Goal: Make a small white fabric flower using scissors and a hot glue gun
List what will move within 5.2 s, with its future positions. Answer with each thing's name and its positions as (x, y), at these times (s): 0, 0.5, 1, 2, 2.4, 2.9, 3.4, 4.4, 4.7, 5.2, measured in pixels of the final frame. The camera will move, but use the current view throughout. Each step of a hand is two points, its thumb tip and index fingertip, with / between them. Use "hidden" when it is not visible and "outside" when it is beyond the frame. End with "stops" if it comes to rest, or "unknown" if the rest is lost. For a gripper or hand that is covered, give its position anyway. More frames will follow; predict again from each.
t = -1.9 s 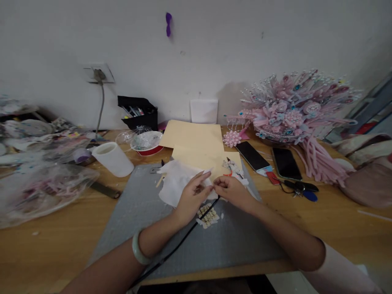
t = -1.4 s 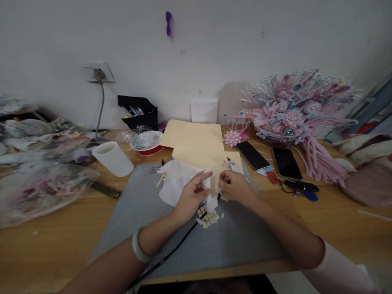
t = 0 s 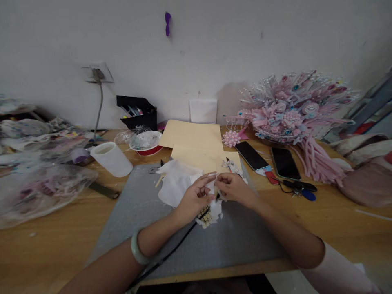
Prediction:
small white fabric piece: (213, 193) (213, 193) (212, 185) (211, 183) (214, 186) (213, 198) (195, 176) (211, 188) stops
left hand: (216, 197)/(218, 177) (217, 198)/(219, 178) (215, 196)/(217, 177) (213, 196)/(215, 175) (216, 198)/(218, 176) (212, 200)/(220, 200) (200, 181)/(197, 175) (213, 192)/(214, 189) stops
right hand: (217, 184)/(218, 187) (217, 186)/(219, 190) (222, 178)/(222, 183) (222, 177)/(222, 179) (220, 179)/(221, 184) (224, 170)/(227, 182) (217, 179)/(214, 185) (218, 179)/(217, 180) (215, 183)/(214, 184) (211, 189)/(211, 191)

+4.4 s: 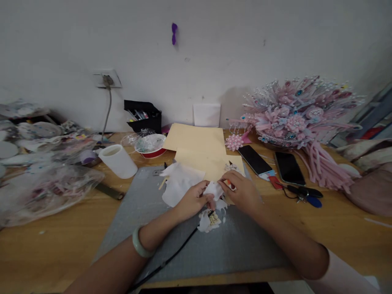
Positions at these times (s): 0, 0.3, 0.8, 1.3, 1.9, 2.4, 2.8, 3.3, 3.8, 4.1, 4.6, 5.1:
small white fabric piece: (214, 191) (212, 191) (211, 191) (214, 182) (218, 187) (222, 191) (218, 182) (214, 187) (215, 179) (215, 184) (214, 186) (213, 181)
left hand: (216, 196)/(216, 192) (216, 196)/(217, 193) (215, 194)/(216, 192) (213, 190)/(212, 178) (214, 195)/(216, 189) (217, 202)/(217, 196) (218, 200)/(214, 189) (209, 195)/(212, 193) (214, 196)/(213, 183) (216, 197)/(213, 189) (214, 197)/(212, 192) (206, 189)/(210, 188)
right hand: (221, 182)/(219, 183) (218, 187)/(216, 187) (214, 193)/(213, 194) (217, 187)/(223, 191) (219, 181)/(220, 186) (220, 179)/(215, 182) (223, 177)/(217, 181) (218, 185)/(212, 184) (220, 181)/(216, 185) (222, 183)/(219, 192) (220, 185)/(215, 192) (219, 183)/(221, 192)

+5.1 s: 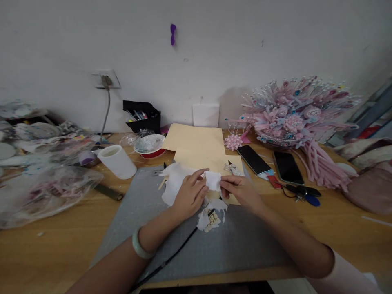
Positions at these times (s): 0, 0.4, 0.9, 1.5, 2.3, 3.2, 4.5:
small white fabric piece: (213, 180) (214, 190) (214, 183) (213, 187) (216, 193) (215, 179) (211, 182)
left hand: (205, 188)/(209, 188) (212, 204)/(212, 197) (209, 196)/(207, 186) (207, 195)/(208, 191) (212, 205)/(208, 200) (205, 190)/(207, 185) (208, 183)/(208, 177)

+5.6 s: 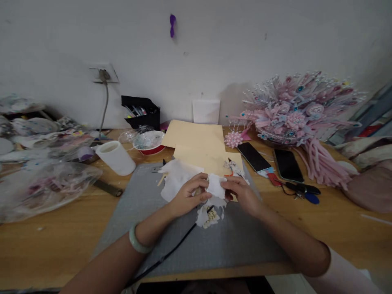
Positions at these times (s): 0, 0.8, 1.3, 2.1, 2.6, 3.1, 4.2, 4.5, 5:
small white fabric piece: (216, 185) (214, 181) (211, 189) (208, 185) (210, 185) (213, 175) (210, 183) (205, 180) (195, 172)
left hand: (211, 195)/(214, 193) (208, 180)/(207, 177) (208, 179)/(208, 180) (207, 179)/(202, 179) (207, 181)/(203, 180) (208, 182)/(209, 175) (213, 186)/(208, 182) (208, 181)/(208, 177) (198, 172)/(195, 169)
right hand: (221, 184)/(224, 194) (217, 183)/(219, 193) (214, 183)/(217, 189) (212, 185)/(216, 192) (215, 180)/(219, 188) (215, 180)/(216, 188) (214, 184)/(218, 192) (220, 177)/(222, 185) (220, 181)/(223, 186)

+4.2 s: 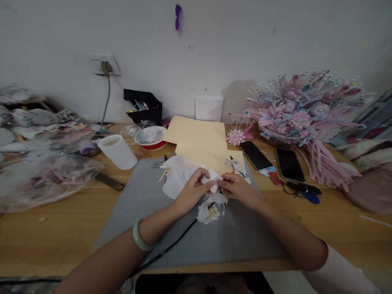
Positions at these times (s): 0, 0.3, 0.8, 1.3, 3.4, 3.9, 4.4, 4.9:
small white fabric piece: (213, 180) (207, 176) (198, 168) (194, 168) (192, 168) (192, 167) (189, 166) (189, 165)
white hot glue gun: (238, 170) (238, 170) (238, 170) (231, 161) hidden hidden hidden (217, 181)
left hand: (215, 183)/(210, 179) (210, 177)/(210, 174) (200, 169)/(197, 165) (198, 168)/(193, 165) (193, 167)/(192, 165) (192, 166)/(190, 164) (189, 164)/(187, 162) (186, 163)/(184, 160)
right hand: (216, 182)/(220, 189) (222, 174)/(224, 182) (222, 179)/(225, 183) (222, 171)/(226, 170) unknown

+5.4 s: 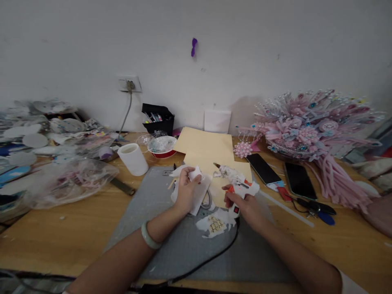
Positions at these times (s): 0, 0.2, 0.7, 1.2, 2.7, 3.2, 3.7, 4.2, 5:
small white fabric piece: (195, 174) (199, 176) (205, 181) (210, 184) (217, 191) (205, 181) (208, 181) (215, 189) (219, 193)
left hand: (199, 175)/(194, 171) (203, 178)/(196, 172) (210, 184)/(203, 176) (214, 187)/(207, 178) unknown
right hand: (229, 192)/(224, 194) (231, 192)/(228, 194) (230, 191)/(240, 205) (218, 198)/(219, 200) (224, 193)/(224, 193) (264, 171)/(267, 170) (252, 177)/(256, 180) (228, 195)/(228, 193) (224, 197)/(226, 199)

